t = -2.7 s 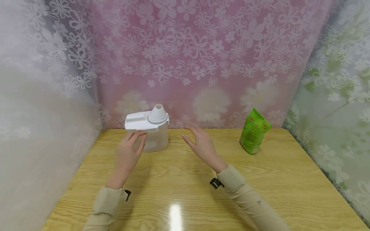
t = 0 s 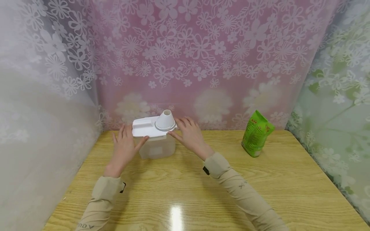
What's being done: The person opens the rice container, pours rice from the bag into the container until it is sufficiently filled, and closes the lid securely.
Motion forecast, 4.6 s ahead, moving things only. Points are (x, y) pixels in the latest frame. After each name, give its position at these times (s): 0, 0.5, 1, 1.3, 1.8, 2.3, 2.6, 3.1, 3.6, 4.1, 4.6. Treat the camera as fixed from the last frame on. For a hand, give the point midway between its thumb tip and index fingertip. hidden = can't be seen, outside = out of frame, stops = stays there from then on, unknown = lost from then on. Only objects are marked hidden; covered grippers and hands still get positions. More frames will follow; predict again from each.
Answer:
translucent rice container with white lid: (156, 137) (159, 139) (161, 140) (164, 141) (167, 141) (171, 142) (173, 143) (177, 144) (181, 145) (184, 146) (190, 148)
left hand: (145, 130) (148, 131) (151, 132) (153, 133) (156, 132) (161, 133) (162, 133) (166, 134) unknown
right hand: (176, 126) (179, 127) (182, 128) (184, 128) (188, 129) (192, 131) unknown

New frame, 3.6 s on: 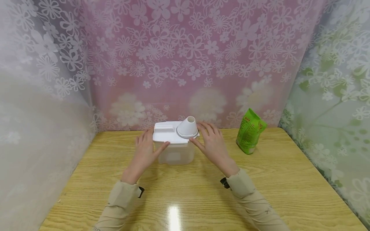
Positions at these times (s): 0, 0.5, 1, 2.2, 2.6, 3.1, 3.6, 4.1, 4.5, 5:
translucent rice container with white lid: (176, 144) (179, 145) (184, 146) (191, 149) stops
right hand: (197, 133) (201, 134) (207, 137) (215, 140) stops

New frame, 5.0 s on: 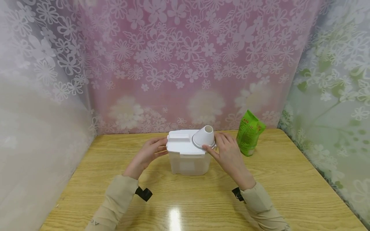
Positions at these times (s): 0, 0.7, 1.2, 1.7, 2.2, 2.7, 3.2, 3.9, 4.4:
left hand: (172, 139) (172, 142) (172, 142) (171, 141) (171, 142) (168, 140) (168, 138) (168, 138) (183, 139)

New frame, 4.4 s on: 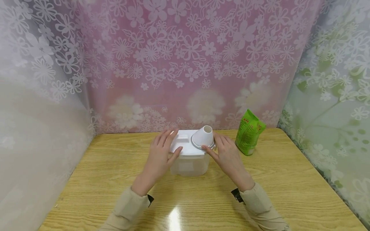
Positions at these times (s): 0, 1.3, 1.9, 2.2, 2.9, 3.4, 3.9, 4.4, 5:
right hand: (210, 141) (211, 140) (212, 140) (216, 138) (223, 138) (219, 141) stops

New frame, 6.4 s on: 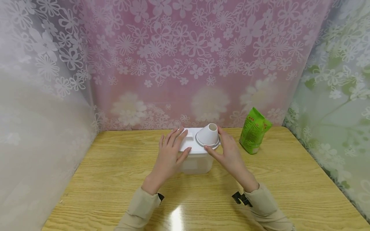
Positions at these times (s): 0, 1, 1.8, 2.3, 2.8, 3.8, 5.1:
left hand: (192, 139) (180, 138) (178, 135) (181, 139) (183, 144) (185, 153) (185, 153)
right hand: (215, 137) (214, 132) (213, 139) (210, 146) (210, 143) (211, 143) (194, 153)

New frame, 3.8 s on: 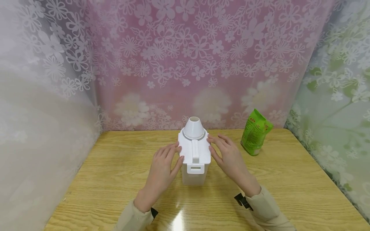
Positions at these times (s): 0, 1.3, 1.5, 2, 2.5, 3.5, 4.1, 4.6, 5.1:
left hand: (186, 153) (186, 153) (186, 152) (182, 145) (182, 143) (185, 145) stops
right hand: (212, 144) (195, 153) stops

